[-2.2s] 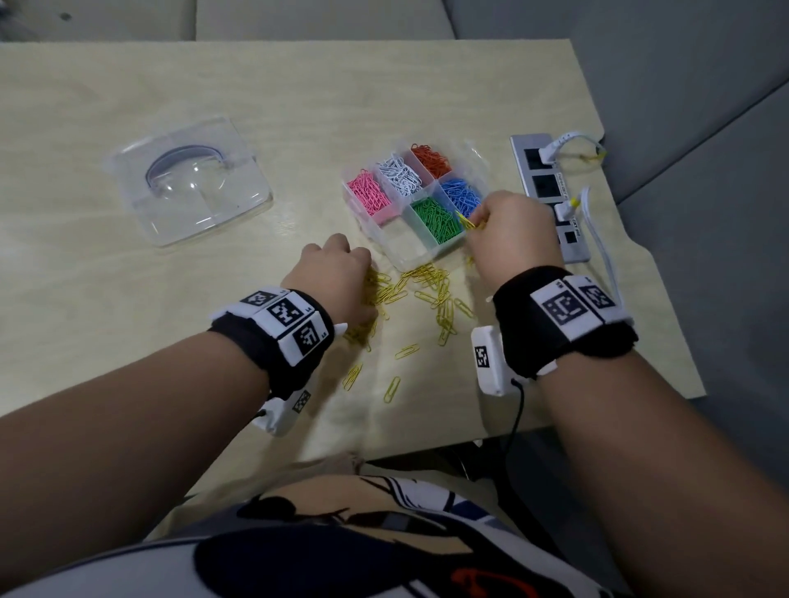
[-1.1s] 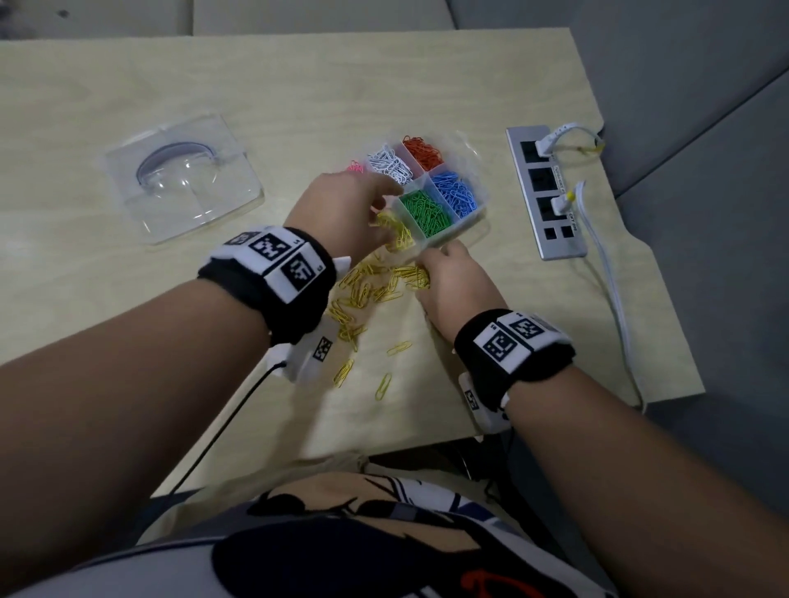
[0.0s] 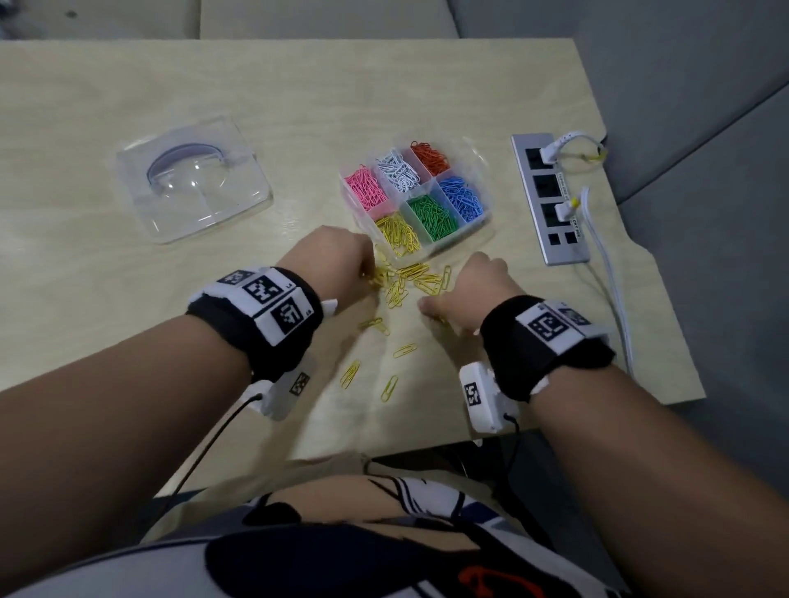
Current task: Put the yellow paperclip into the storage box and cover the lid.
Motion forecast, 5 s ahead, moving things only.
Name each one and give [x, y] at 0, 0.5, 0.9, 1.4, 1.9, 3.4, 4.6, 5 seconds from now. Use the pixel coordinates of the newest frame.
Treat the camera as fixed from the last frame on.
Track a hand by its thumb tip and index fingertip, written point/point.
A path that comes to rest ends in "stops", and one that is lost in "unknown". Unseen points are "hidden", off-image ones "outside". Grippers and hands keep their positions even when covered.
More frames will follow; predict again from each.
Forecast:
clear compartment storage box: [414, 199] [414, 199] [414, 199] [414, 199] [414, 199] [417, 192] [429, 173] [429, 173]
bunch of yellow paperclips: [409, 281] [409, 281] [409, 281] [409, 281] [392, 289] [391, 289] [402, 303] [400, 304]
left hand: [366, 273]/[369, 269] [377, 215]/[390, 188] [359, 353]/[342, 277] [345, 321]/[332, 250] [364, 290]/[368, 274] [352, 239]/[355, 214] [372, 302]/[393, 273] [370, 364]/[367, 294]
right hand: [424, 302]/[468, 274] [435, 277]/[424, 264] [434, 217]/[424, 221] [437, 308]/[457, 274] [414, 301]/[412, 294] [418, 217]/[392, 195] [449, 287]/[417, 262] [421, 358]/[441, 310]

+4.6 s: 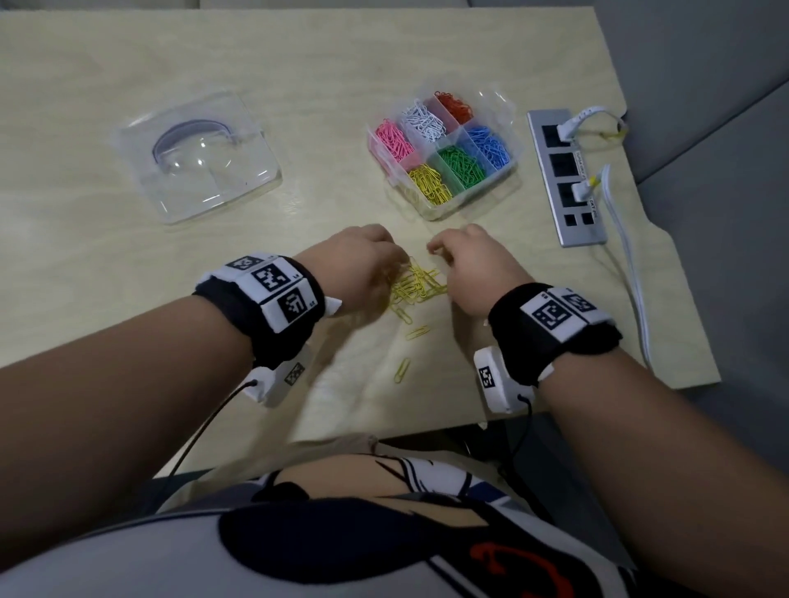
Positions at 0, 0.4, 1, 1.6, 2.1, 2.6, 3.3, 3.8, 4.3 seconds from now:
bunch of yellow paperclips: [414, 285] [412, 287] [414, 274] [427, 178] [432, 184] stops
left hand: [384, 284]/[406, 255] [382, 347]/[379, 276] [393, 272]/[396, 260] [404, 175]/[407, 176] [393, 198]/[401, 183] [385, 317]/[381, 254] [386, 246]/[383, 243] [408, 184]/[417, 137] [385, 245]/[381, 241]
right hand: [463, 269]/[430, 243] [434, 341]/[454, 292] [436, 270]/[429, 266] [440, 175]/[437, 166] [403, 361]/[431, 348] [404, 310]/[426, 269] [443, 218]/[437, 214] [424, 282]/[448, 236] [430, 252]/[429, 247]

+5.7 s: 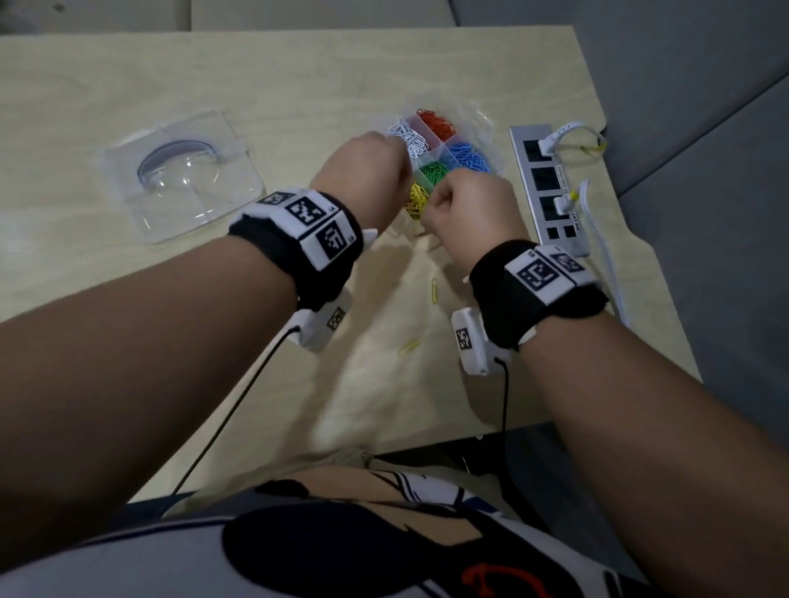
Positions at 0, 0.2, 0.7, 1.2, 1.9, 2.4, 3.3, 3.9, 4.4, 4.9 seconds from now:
clear compartment storage box: [423, 166] [423, 166] [423, 166] [424, 165] [392, 197] [382, 213] [382, 213] [382, 213] [375, 211] [373, 212]
clear lid with gray handle: [182, 175] [182, 175] [182, 175] [182, 175] [229, 199] [400, 119] [381, 197] [376, 204] stops
left hand: [400, 167]/[396, 176] [389, 193]/[399, 187] [411, 322]/[398, 327] [399, 184]/[414, 175] [239, 241]/[243, 228] [361, 142]/[358, 143] [314, 177]/[303, 171] [316, 186]/[299, 170] [327, 181]/[302, 164] [326, 191]/[292, 213]
right hand: [429, 206]/[429, 210] [439, 240]/[435, 248] [434, 266]/[443, 273] [450, 221]/[436, 195] [365, 263]/[355, 250] [465, 155]/[468, 166] [456, 184]/[466, 165] [453, 203]/[451, 210] [445, 191]/[457, 220] [441, 190]/[460, 218]

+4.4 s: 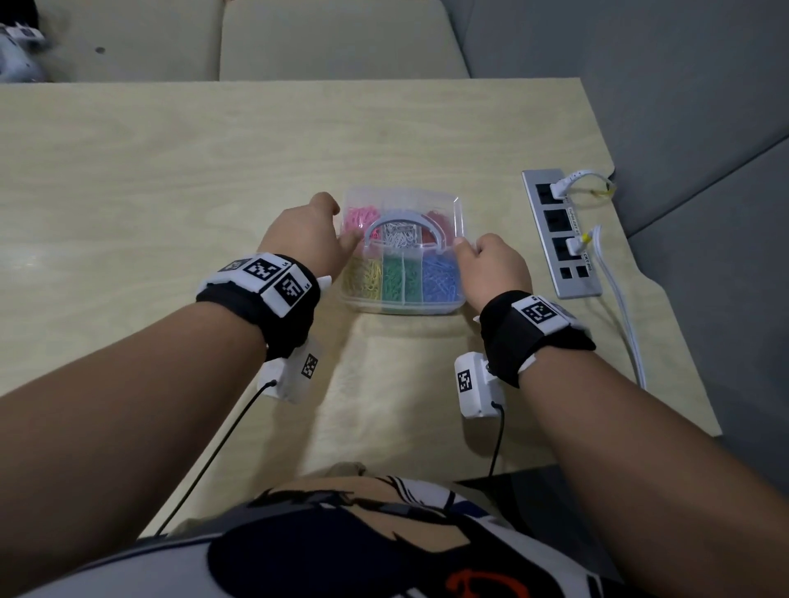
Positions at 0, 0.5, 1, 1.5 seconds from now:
left hand: [352, 223]/[328, 205] [350, 231]/[317, 251] [352, 231]/[333, 259] [342, 254]/[327, 255]

